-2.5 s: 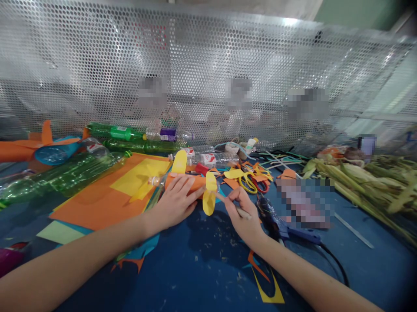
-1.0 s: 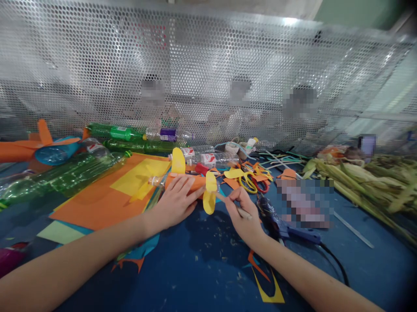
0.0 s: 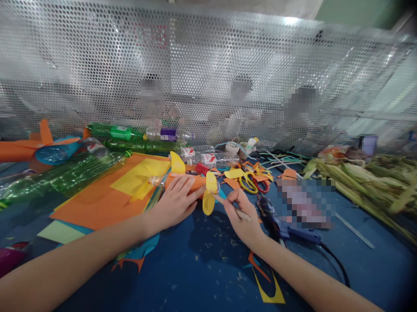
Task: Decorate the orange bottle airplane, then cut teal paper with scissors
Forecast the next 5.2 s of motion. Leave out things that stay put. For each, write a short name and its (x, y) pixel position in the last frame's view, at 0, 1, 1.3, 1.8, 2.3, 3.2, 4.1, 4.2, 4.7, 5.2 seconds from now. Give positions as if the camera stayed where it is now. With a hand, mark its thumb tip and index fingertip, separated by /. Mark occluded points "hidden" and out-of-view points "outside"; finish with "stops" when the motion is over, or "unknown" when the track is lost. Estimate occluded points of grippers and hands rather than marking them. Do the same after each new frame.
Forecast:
orange bottle airplane with yellow wings: (189, 182) (189, 182) (189, 183) (189, 182) (186, 186) (177, 169) (11, 139) (37, 135) (41, 141) (41, 141)
slim beige marker pen: (232, 208) (231, 209) (235, 210) (234, 211) (238, 201) (230, 187) (225, 191) (226, 191) (228, 189) (217, 192)
left hand: (196, 201)/(204, 189) (196, 201)/(205, 189) (196, 202)/(203, 190) (196, 202)/(204, 189) (192, 201)/(199, 190) (181, 181)/(192, 168) (50, 138)/(18, 114) (54, 134)/(11, 117) (197, 172)/(198, 171) (201, 177)/(204, 175)
right hand: (228, 200)/(232, 206) (225, 201)/(231, 207) (230, 201)/(235, 207) (231, 204)/(237, 211) (227, 198)/(235, 192) (229, 194)/(224, 189) (223, 196)/(219, 192) (223, 196)/(219, 192) (228, 193)/(224, 187) (219, 195)/(215, 188)

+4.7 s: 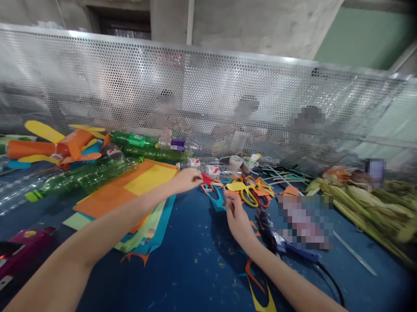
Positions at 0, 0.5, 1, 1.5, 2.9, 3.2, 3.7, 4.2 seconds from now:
slim beige marker pen: (229, 199) (219, 200) (215, 201) (215, 201) (234, 190) stops
left hand: (202, 182)/(202, 181) (205, 186)/(208, 184) (205, 188)/(204, 188) (207, 193)/(207, 191) (188, 173)/(189, 175) (153, 188)/(155, 174) (142, 170)/(136, 155) (145, 170)/(145, 154)
right hand: (229, 203)/(226, 197) (220, 204)/(218, 197) (220, 205)/(215, 203) (221, 206)/(216, 203) (231, 200)/(231, 195) (215, 210)/(211, 207) (209, 220)/(204, 216) (209, 220)/(204, 216)

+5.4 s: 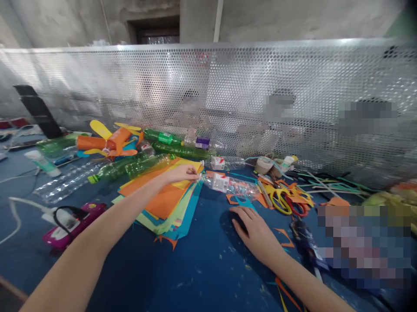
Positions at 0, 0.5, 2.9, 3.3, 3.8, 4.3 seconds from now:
clear plastic bottle with red and white label: (231, 185) (240, 190) (240, 190) (240, 190) (244, 175) (254, 177)
large teal paper sheet: (189, 213) (189, 213) (189, 274) (194, 272) (204, 267) (227, 237)
left hand: (200, 178)/(198, 178) (173, 205)/(174, 192) (211, 208)/(206, 197) (212, 208)/(207, 197) (228, 210)/(227, 207) (245, 184)/(246, 183)
right hand: (236, 219)/(229, 211) (235, 218)/(230, 206) outside (230, 221)/(223, 206) (244, 195)/(238, 187) (261, 186)/(257, 182)

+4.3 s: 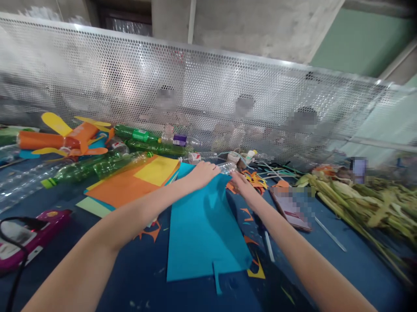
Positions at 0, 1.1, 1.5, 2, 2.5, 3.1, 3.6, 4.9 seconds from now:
clear plastic bottle with red and white label: (223, 168) (232, 170) stops
large teal paper sheet: (203, 221) (202, 195) stops
left hand: (217, 175)/(219, 174) (194, 245)/(193, 234) (188, 222)/(189, 210) (187, 215)/(187, 209) (182, 217)/(191, 216) (182, 229)/(201, 230) (188, 231)/(201, 229) (178, 222)/(163, 232)
right hand: (230, 176)/(227, 173) (229, 238)/(229, 239) (225, 221)/(230, 223) (225, 220)/(235, 223) (224, 218)/(231, 216) (224, 218)/(229, 223) (214, 240)/(203, 230) (235, 227)/(241, 243)

